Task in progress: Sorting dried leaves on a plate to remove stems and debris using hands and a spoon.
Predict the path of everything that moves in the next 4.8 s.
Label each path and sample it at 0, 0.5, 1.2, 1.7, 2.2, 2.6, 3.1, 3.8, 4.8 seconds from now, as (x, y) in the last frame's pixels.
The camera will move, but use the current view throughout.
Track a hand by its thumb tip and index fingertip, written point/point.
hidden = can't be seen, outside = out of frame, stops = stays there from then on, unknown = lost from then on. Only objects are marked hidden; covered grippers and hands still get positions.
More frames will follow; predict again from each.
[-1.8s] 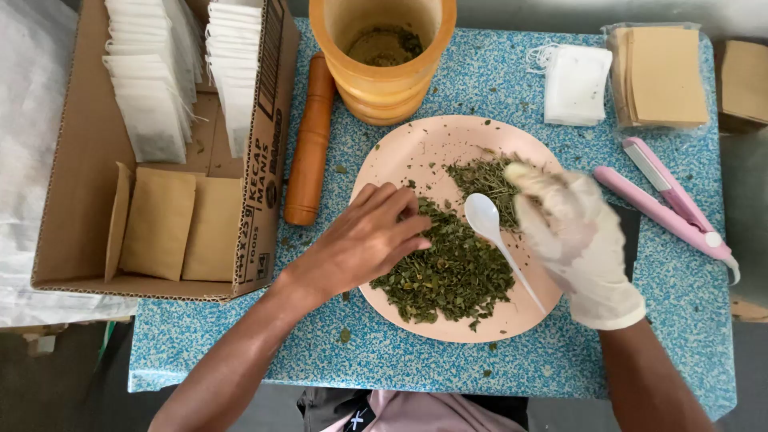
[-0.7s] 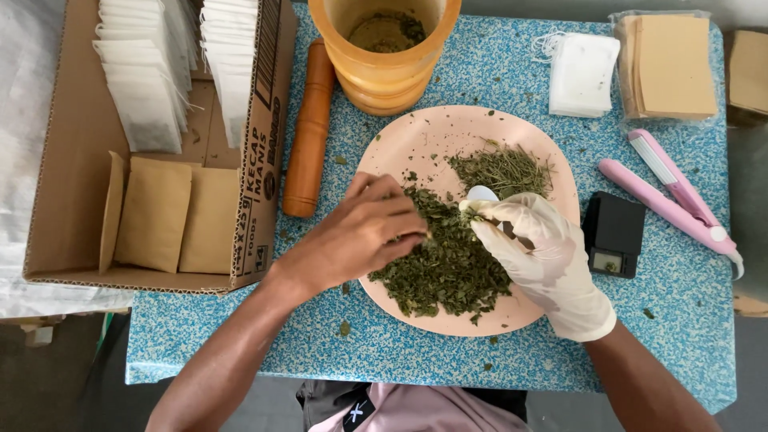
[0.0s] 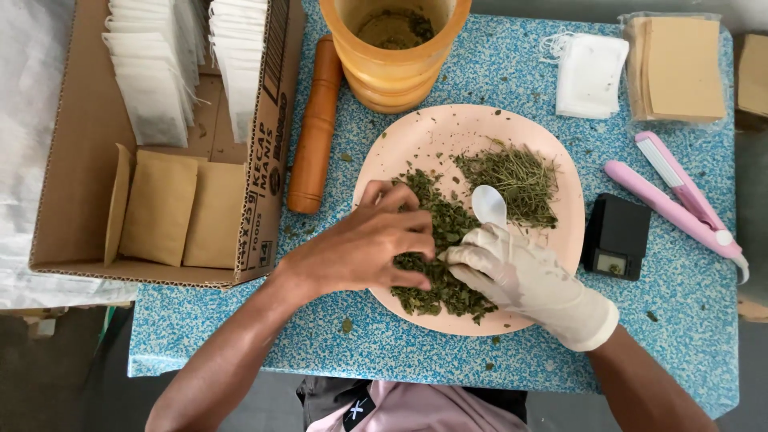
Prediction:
left hand: (424, 281)/(429, 264) (426, 230)/(428, 227) (420, 218)/(430, 216) (430, 227)/(436, 225) (440, 234)/(448, 232) (449, 239)/(459, 235) (449, 236)/(455, 235) (450, 235)/(456, 234) (442, 228)/(439, 222)
right hand: (448, 270)/(456, 258) (463, 247)/(465, 237) (448, 246)/(448, 219) (469, 271)/(462, 256) (470, 243)/(458, 215) (464, 252)/(458, 218) (467, 246)/(465, 226) (473, 241)/(467, 225) (494, 241)/(477, 227)

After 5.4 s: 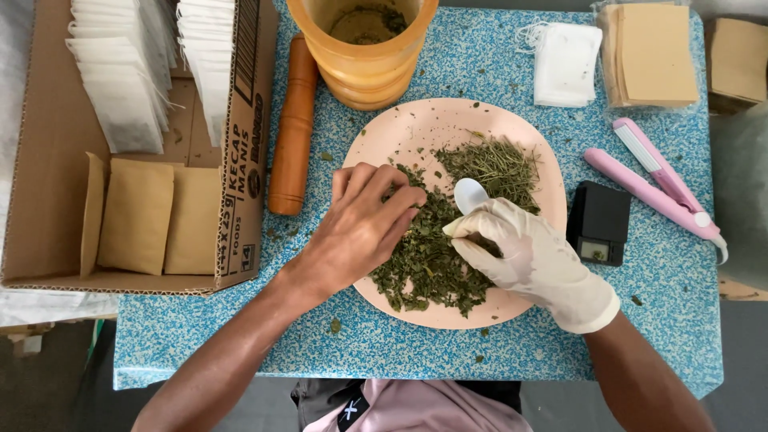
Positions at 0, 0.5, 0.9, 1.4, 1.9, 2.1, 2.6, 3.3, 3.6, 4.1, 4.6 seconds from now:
pile of dried green leaves: (430, 250) (433, 249) (433, 249) (430, 249) (414, 246) (416, 245) (417, 247) stops
left hand: (412, 213)/(419, 204) (439, 241)/(440, 237) (429, 238)/(431, 240) (410, 203)/(416, 190) (403, 193)/(400, 188) (398, 190)/(398, 170) (396, 191)/(405, 181) (392, 252)/(397, 252) (398, 246)/(404, 248) (396, 239)/(405, 243) (409, 243)/(424, 243)
right hand: (459, 244)/(452, 234) (452, 244)/(447, 234) (447, 247)/(449, 229) (518, 182)/(521, 155) (432, 254)/(421, 234) (387, 275)/(365, 247) (437, 236)/(423, 218) (440, 225)/(438, 207) (441, 223)/(431, 203) (446, 258)/(443, 252) (447, 245)/(446, 235)

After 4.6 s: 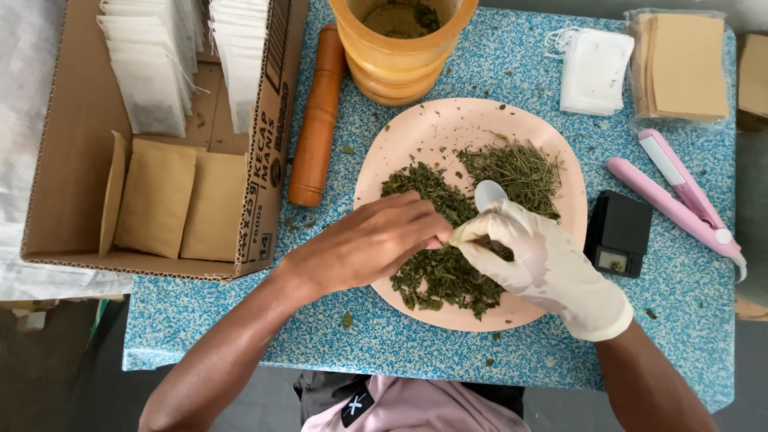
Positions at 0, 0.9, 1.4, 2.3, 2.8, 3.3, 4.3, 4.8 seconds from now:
pile of dried green leaves: (442, 245) (450, 246) (435, 246) (437, 245) (438, 246) (440, 245) (457, 249) (447, 247)
left hand: (430, 242)/(445, 243) (441, 222)/(436, 203) (406, 192)/(409, 180) (408, 189)/(422, 187) (416, 209)/(428, 208) (417, 219)/(432, 222) (446, 235)/(449, 221) (430, 229)/(436, 225)
right hand: (466, 246)/(466, 236) (517, 194)/(518, 192) (450, 243)/(445, 202) (441, 259)/(432, 231) (458, 248)/(451, 236) (452, 253)/(453, 241) (542, 180)/(518, 174) (478, 254)/(477, 241)

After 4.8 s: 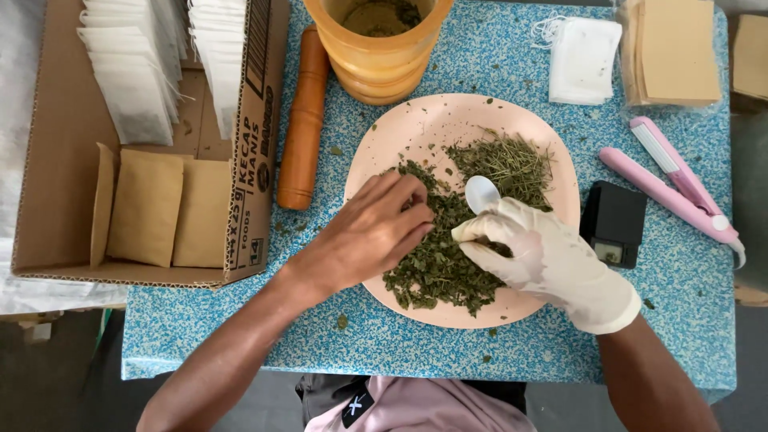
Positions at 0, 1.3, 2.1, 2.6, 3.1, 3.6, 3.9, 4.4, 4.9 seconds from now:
left hand: (420, 228)/(426, 224) (437, 238)/(441, 235) (433, 223)/(435, 220) (392, 186)/(397, 183) (393, 187)/(397, 193) (428, 218)/(436, 219) (424, 215)/(431, 216) (395, 175)/(402, 174) (389, 175)/(387, 180)
right hand: (471, 251)/(470, 237) (439, 254)/(444, 231) (448, 231)/(452, 231) (533, 175)/(530, 153) (439, 243)/(425, 220) (446, 222)/(450, 217) (440, 225)/(446, 218) (448, 237)/(443, 225) (417, 223)/(408, 195)

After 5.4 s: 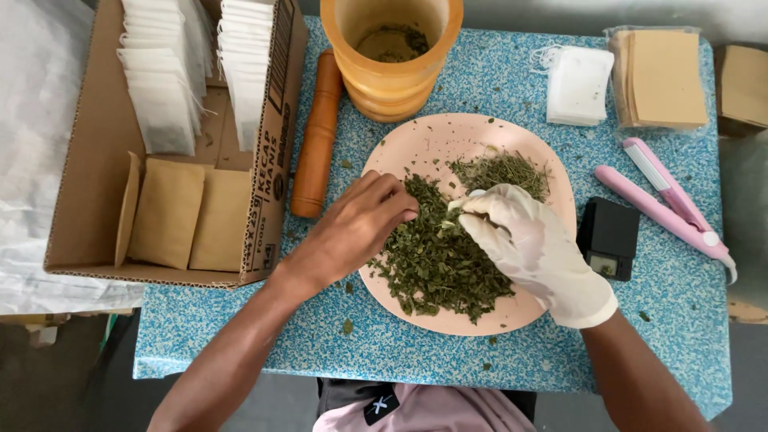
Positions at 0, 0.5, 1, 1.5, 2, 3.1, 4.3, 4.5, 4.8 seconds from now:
left hand: (405, 213)/(415, 217) (407, 218)/(419, 217) (415, 222)/(418, 219) (415, 223)/(418, 224) (414, 221)/(419, 220) (416, 204)/(416, 201) (414, 216)/(415, 216) stops
right hand: (463, 221)/(465, 208) (459, 238)/(459, 223) (439, 226)/(442, 218) (439, 230)/(444, 223) (434, 231)/(441, 221) (522, 174)/(525, 177) (466, 232)/(466, 225) (461, 228)/(465, 221) (481, 236)/(479, 224)

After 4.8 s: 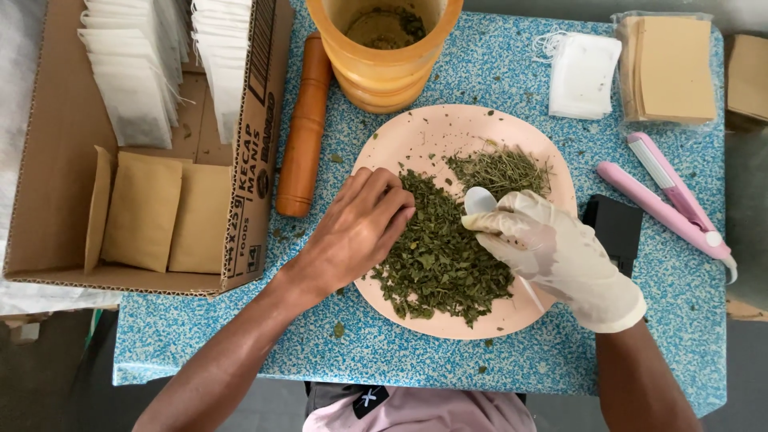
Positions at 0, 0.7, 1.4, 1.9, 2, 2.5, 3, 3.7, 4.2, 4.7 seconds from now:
left hand: (406, 211)/(411, 213) (415, 216)/(419, 218) (421, 218)/(426, 206) (443, 253)/(438, 241) (443, 249)/(437, 241) (430, 230)/(434, 220) (431, 281)/(438, 270) (420, 243)/(427, 242) (433, 279)/(441, 278) (435, 259)/(434, 261)
right hand: (479, 237)/(478, 224) (467, 242)/(456, 234) (535, 183)/(541, 157) (470, 247)/(454, 224) (466, 251)/(451, 227) (476, 283)/(458, 240) (463, 253)/(464, 242) (466, 251)/(463, 231) (459, 263)/(463, 253) (454, 263)/(450, 253)

